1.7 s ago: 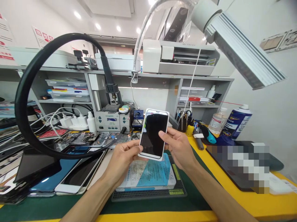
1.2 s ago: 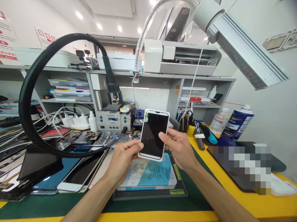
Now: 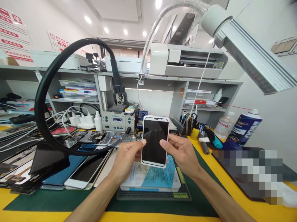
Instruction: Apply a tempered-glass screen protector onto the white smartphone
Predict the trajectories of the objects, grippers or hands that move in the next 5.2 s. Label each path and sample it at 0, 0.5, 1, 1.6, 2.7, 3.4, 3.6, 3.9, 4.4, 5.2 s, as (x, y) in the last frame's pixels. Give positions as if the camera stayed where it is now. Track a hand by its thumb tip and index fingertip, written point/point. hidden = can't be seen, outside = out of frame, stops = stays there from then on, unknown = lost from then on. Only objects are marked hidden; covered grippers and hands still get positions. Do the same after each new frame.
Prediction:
white smartphone with glass screen protector: (155, 141) (155, 142) (151, 145) (150, 147) (147, 151) (147, 155) (147, 155) (147, 156) (148, 159) (147, 165)
right hand: (162, 141)/(157, 145) (160, 142)/(159, 149) (157, 145)/(150, 143) (155, 146)/(148, 145) (154, 149)/(158, 160) (152, 150)/(153, 158) (151, 150)/(154, 159) (152, 151)/(156, 161) (152, 153)/(166, 162) (151, 157)/(164, 164)

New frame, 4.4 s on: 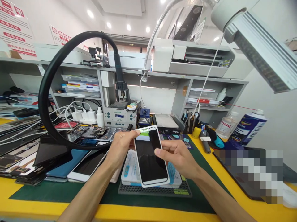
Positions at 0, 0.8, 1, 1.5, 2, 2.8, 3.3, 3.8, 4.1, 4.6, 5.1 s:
white smartphone with glass screen protector: (150, 155) (150, 161) (150, 161) (150, 163) (150, 166) (154, 174) (157, 175) (153, 138) (155, 138) stops
left hand: (141, 131)/(137, 143) (141, 135)/(139, 141) (141, 136)/(137, 142) (143, 137)/(142, 141) (142, 138)/(141, 144) (143, 145)/(145, 149) (146, 145)/(151, 145) (135, 127)/(136, 124) (135, 128)/(135, 131) (136, 130)/(137, 131) (137, 130)/(137, 134)
right hand: (155, 149)/(168, 159) (154, 153)/(167, 161) (154, 153)/(169, 160) (153, 156)/(169, 161) (153, 158)/(167, 163) (155, 167)/(164, 171) (157, 166)/(158, 170) (166, 137)/(164, 138) (167, 138)/(165, 139) (167, 138)/(167, 140) (168, 138)/(168, 141)

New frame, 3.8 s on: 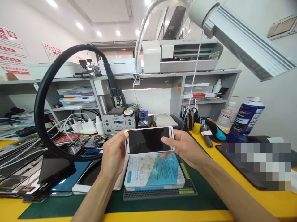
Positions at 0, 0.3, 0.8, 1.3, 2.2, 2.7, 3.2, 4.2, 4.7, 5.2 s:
left hand: (131, 133)/(132, 129) (131, 134)/(132, 136) (133, 135)/(134, 136) (134, 135)/(134, 139) (141, 139)/(140, 132) (142, 140)/(139, 132) (143, 140)/(139, 132) (148, 143)/(143, 133) (149, 143)/(143, 132) (149, 144)/(145, 138)
right hand: (162, 139)/(161, 140) (163, 140)/(162, 141) (163, 139)/(164, 141) (164, 140)/(165, 142) (166, 136)/(166, 137) (178, 140)/(164, 130) (171, 140)/(161, 132) (172, 132)/(176, 141) (171, 130)/(176, 142) (169, 129)/(171, 140)

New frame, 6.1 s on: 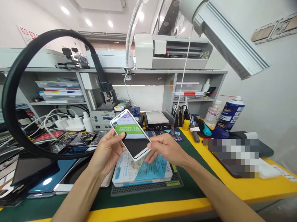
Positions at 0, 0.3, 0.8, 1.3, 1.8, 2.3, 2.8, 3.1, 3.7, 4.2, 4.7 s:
white smartphone with glass screen protector: (131, 134) (132, 136) (135, 139) (137, 141) (140, 137) (144, 132) stops
left hand: (126, 132)/(126, 120) (127, 133)/(126, 120) (131, 135)/(130, 122) (133, 137)/(133, 126) (134, 137)/(137, 127) (141, 151)/(146, 148) (144, 153)/(148, 147) (146, 156)/(149, 146) (140, 153)/(142, 153) (140, 154)/(145, 150) (142, 155)/(144, 153)
right hand: (147, 146)/(156, 152) (146, 145)/(158, 152) (145, 142)/(152, 157) (150, 130)/(146, 156) (143, 146)/(138, 142) (147, 143)/(142, 136) stops

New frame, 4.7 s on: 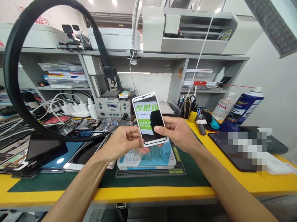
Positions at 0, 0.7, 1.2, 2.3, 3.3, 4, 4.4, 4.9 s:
white smartphone with glass screen protector: (150, 120) (149, 120) (153, 114) (153, 117) (163, 127) stops
left hand: (147, 142)/(149, 141) (150, 144)/(153, 135) (150, 148)/(154, 128) (150, 136)/(154, 132) (160, 144)/(162, 144) (160, 144)/(161, 143) (160, 144)/(161, 144) (163, 144)/(156, 154)
right hand: (153, 129)/(148, 124) (153, 130)/(147, 123) (157, 125)/(152, 120) (159, 125)/(153, 124) (171, 113)/(181, 125) (176, 109)/(169, 121) (172, 115)/(179, 126) (173, 110)/(185, 126)

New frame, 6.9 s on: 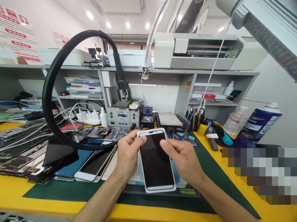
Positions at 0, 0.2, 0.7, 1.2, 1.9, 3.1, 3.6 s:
white smartphone with glass screen protector: (156, 160) (155, 160) (155, 160) (157, 160) (155, 159) (174, 142) (166, 137)
left hand: (147, 136)/(148, 136) (147, 135)/(147, 137) (148, 134)/(147, 136) (146, 137)/(147, 139) (150, 138)/(148, 134) (177, 161)/(176, 153) (168, 157)/(160, 143)
right hand: (163, 140)/(177, 156) (161, 142)/(176, 156) (161, 142)/(176, 156) (163, 139)/(179, 155) (160, 143)/(175, 157) (183, 123)/(176, 136) (173, 126)/(175, 141)

